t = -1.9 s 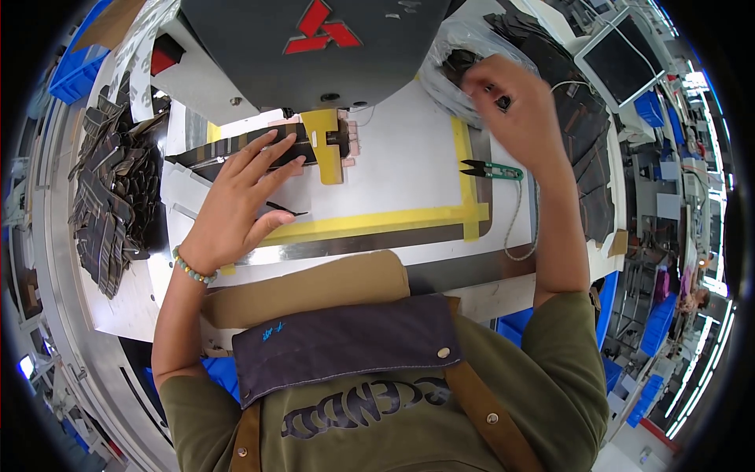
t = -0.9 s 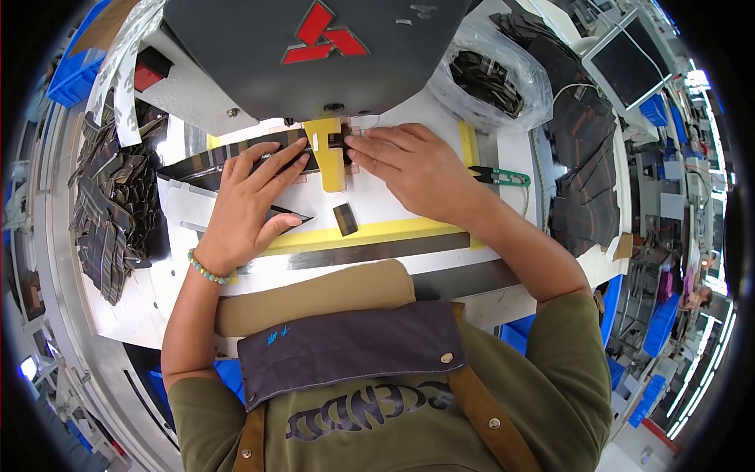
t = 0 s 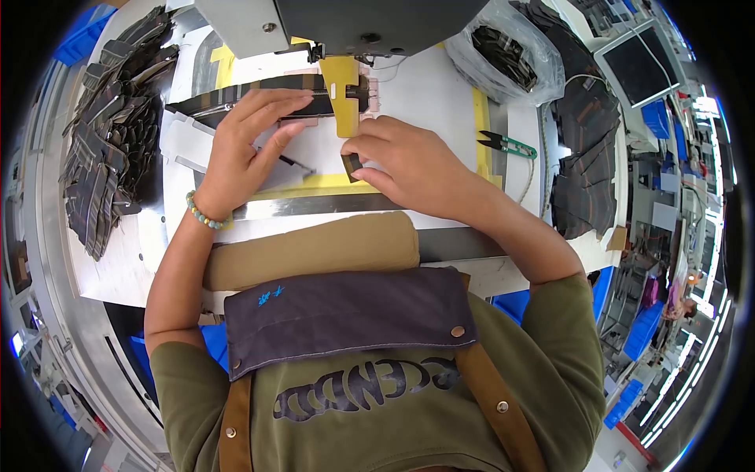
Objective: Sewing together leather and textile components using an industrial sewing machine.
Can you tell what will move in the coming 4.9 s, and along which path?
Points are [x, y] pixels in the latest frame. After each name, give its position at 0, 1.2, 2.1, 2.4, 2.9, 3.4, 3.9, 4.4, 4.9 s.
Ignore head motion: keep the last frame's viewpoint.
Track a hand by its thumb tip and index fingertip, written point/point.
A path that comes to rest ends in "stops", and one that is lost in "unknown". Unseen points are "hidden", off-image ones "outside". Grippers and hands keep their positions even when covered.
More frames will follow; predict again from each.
small dark striped fabric tab: [352, 166] [357, 164] [353, 89] [356, 91] [352, 89] [360, 88] stops
left hand: [298, 131]/[305, 103] [337, 169]/[343, 156] [336, 144]/[344, 96] [329, 144]/[341, 96] [335, 143]/[349, 93] [331, 144]/[348, 97] [340, 116]/[358, 76] [339, 115]/[354, 73] [249, 160]/[266, 127]
right hand: [361, 176]/[351, 153] [370, 174]/[370, 163] [374, 111]/[364, 99] [383, 135]/[369, 107] [379, 137]/[367, 102] [387, 112]/[390, 64] [386, 98]/[391, 57] [389, 95]/[395, 57] [394, 116]/[395, 70]

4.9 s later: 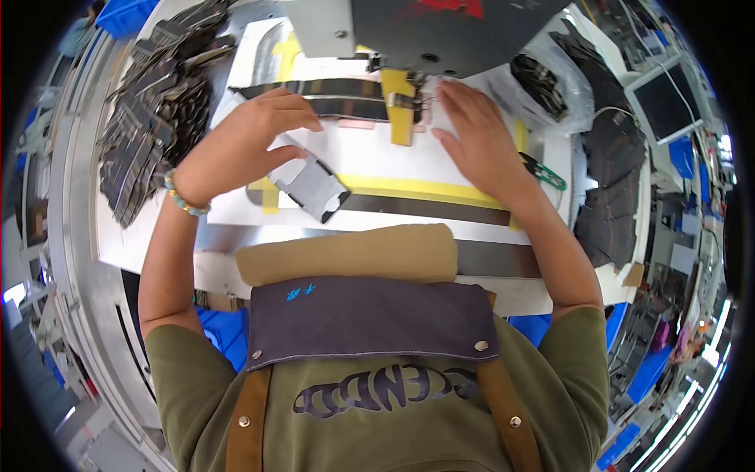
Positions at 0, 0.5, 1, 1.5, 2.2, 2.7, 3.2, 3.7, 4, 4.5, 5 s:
long dark striped fabric piece with white backing: [277, 97] [282, 114] [299, 121] [304, 100] [454, 123] [438, 127] [437, 129] [433, 138] stops
left hand: [297, 157]/[317, 128] [283, 162]/[282, 130] [281, 165]/[264, 132] [281, 133]/[267, 120] [363, 198]/[390, 171] [404, 168]/[409, 114] [404, 160]/[409, 117] [392, 155]/[411, 116] [382, 149]/[396, 106] [383, 145]/[399, 108] [387, 154]/[410, 116]
right hand: [436, 134]/[441, 92] [438, 134]/[441, 95] [470, 158]/[462, 126] [446, 179]/[427, 151] [450, 111]/[455, 115] [434, 102]/[438, 107] [432, 100]/[435, 97] [455, 133]/[427, 119] [454, 131]/[422, 123] stops

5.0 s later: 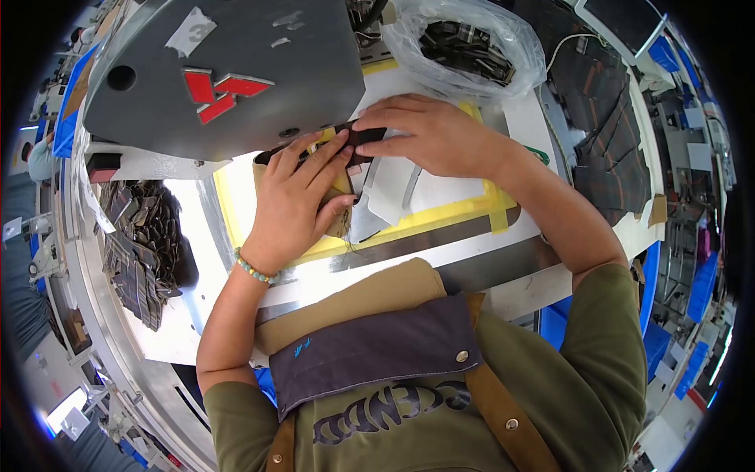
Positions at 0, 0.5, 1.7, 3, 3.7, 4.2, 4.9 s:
long dark striped fabric piece with white backing: [368, 172] [366, 169] [356, 142] [356, 165] [366, 177] stops
left hand: [340, 201]/[345, 154] [326, 204]/[332, 161] [313, 161]/[308, 129] [319, 162]/[310, 144] [324, 141]/[313, 147] [327, 154]/[322, 152] [334, 184]/[338, 148]
right hand: [394, 150]/[361, 153] [398, 150]/[358, 157] [382, 112]/[349, 118] [408, 136]/[360, 120] [387, 164]/[354, 148] [386, 165]/[356, 163] [389, 162]/[358, 149]

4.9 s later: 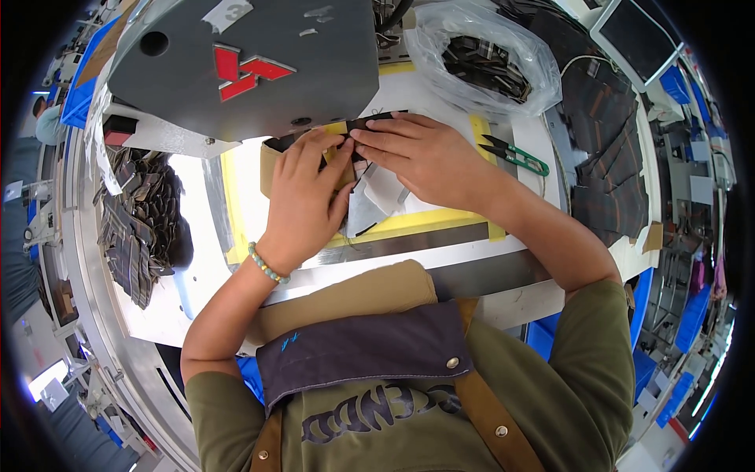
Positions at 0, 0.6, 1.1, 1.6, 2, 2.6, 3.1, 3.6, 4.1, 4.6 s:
long dark striped fabric piece with white backing: [367, 177] [367, 174] [365, 173] [366, 171] [365, 169] [364, 163] [364, 165] [364, 160] [359, 146] [358, 141]
left hand: [337, 179]/[346, 144] [352, 166]/[341, 122] [333, 179]/[329, 135] [330, 179]/[330, 133] [331, 171]/[328, 127] [328, 176]/[352, 131] [328, 174]/[328, 133] [328, 172]/[330, 129] [323, 159]/[320, 123] [317, 158]/[315, 123]
right hand: [393, 163]/[364, 147] [389, 164]/[360, 146] [390, 163]/[361, 146] [393, 165]/[363, 144] [395, 157]/[363, 134] [397, 149]/[363, 133] [395, 155]/[368, 133] [393, 145]/[363, 128] [390, 134]/[363, 115] [390, 130]/[368, 119]

